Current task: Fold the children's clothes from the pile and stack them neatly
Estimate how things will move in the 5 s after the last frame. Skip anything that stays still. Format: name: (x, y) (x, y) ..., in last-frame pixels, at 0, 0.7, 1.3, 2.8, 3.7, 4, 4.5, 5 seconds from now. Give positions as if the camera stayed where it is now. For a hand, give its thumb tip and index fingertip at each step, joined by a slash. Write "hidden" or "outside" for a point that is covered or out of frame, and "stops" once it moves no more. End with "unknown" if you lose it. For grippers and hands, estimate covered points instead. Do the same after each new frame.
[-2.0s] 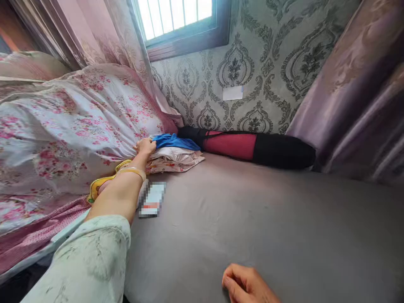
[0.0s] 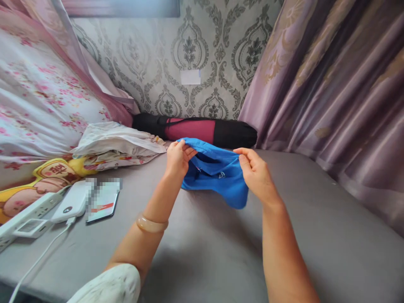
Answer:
blue Pepsi T-shirt: (215, 171) (216, 190) (217, 187) (217, 188) (218, 184) (219, 188) (217, 188) (221, 168)
left hand: (187, 140)/(184, 141) (202, 162)/(199, 159) (204, 159)/(206, 160) (197, 173)/(200, 167) (197, 159)/(197, 161) (205, 166)/(204, 166) (198, 160)/(197, 162) (191, 119)/(189, 122)
right hand: (240, 156)/(233, 152) (226, 178)/(222, 167) (227, 168)/(228, 175) (232, 167)/(229, 171) (250, 164)/(246, 168) (244, 167)/(243, 173) (245, 175)/(241, 177) (262, 135)/(257, 137)

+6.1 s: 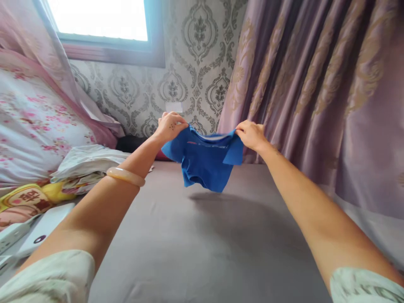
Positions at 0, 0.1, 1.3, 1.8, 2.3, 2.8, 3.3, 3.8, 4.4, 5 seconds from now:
blue Pepsi T-shirt: (206, 158) (206, 152) (209, 161) (203, 159) (205, 159) (208, 161) (198, 232) (198, 243) (197, 229) (198, 229)
left hand: (184, 120)/(184, 121) (184, 119)/(184, 120) (183, 118)/(184, 121) (180, 116)/(182, 117) (178, 116)/(180, 114) (164, 98)/(167, 97) (183, 162)/(181, 165) (183, 180)/(184, 182) (183, 174)/(183, 176) (187, 177)/(185, 179)
right hand: (237, 125)/(236, 129) (239, 125)/(236, 128) (235, 131)/(235, 132) (235, 126)/(232, 128) (238, 125)/(235, 127) (260, 117)/(255, 119) (224, 167)/(225, 171) (218, 184)/(218, 186) (215, 178)/(216, 179) (212, 178)/(212, 179)

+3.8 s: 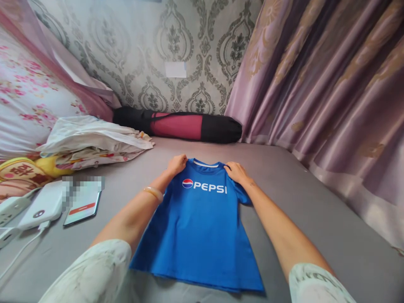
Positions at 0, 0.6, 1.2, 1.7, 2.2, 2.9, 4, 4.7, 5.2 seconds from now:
blue Pepsi T-shirt: (201, 222) (200, 211) (201, 211) (201, 210) (197, 208) (198, 205) (197, 208) (198, 209) (198, 204)
left hand: (187, 160)/(188, 162) (187, 153)/(187, 156) (191, 156)/(189, 158) (192, 155)/(190, 155) (176, 154)/(173, 160) unknown
right hand: (225, 166)/(224, 168) (222, 160)/(222, 160) (218, 159)/(218, 159) (217, 158)/(218, 158) (241, 166)/(239, 170) (235, 168)/(234, 169) (232, 168)/(236, 168) (242, 170)/(245, 170) (242, 166)/(242, 168)

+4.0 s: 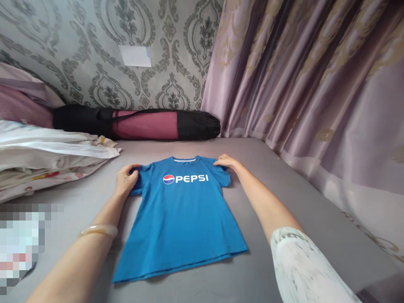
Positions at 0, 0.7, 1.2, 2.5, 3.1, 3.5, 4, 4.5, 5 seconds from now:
right hand: (214, 165)/(218, 165) (224, 166)/(227, 167) (224, 163)/(224, 164) (204, 170)/(205, 162) (215, 169)/(213, 161) (235, 214)/(232, 212) (243, 249)/(233, 230) (244, 243)/(235, 231) (252, 244)/(237, 228)

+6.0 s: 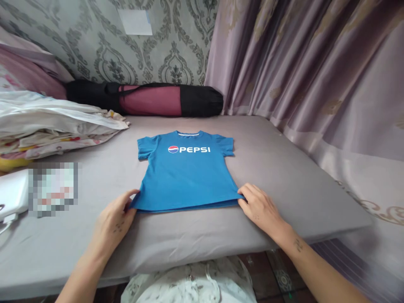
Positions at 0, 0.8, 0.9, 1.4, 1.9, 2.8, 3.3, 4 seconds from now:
left hand: (133, 207)/(138, 193) (133, 213)/(136, 209) (135, 210)/(135, 209) (186, 168)/(185, 160) (165, 167)/(164, 156) (184, 195)/(185, 178) (190, 155)/(184, 148) (183, 138)/(177, 136)
right hand: (245, 197)/(240, 199) (245, 203)/(244, 208) (243, 202)/(245, 208) (190, 171)/(193, 159) (210, 162)/(213, 153) (206, 192)/(202, 181) (197, 158)/(203, 149) (195, 141)/(201, 136)

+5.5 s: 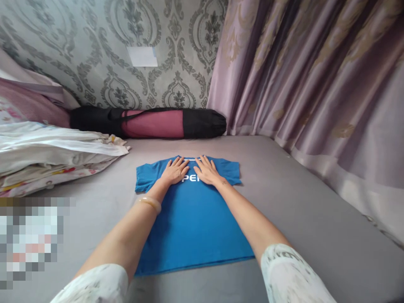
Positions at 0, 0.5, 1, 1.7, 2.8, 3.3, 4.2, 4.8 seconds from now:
left hand: (187, 168)/(188, 160) (188, 168)/(188, 161) (227, 172)/(226, 167) (237, 173)/(236, 171) (204, 161)/(203, 163) (204, 170)/(193, 157) (204, 173)/(206, 165) (201, 174)/(203, 165)
right hand: (195, 168)/(196, 159) (222, 232)/(216, 212) (245, 230)/(243, 222) (246, 233)/(248, 242) (241, 251)/(229, 247) (237, 248)/(231, 255) (210, 197)/(212, 183) (208, 170)/(209, 163)

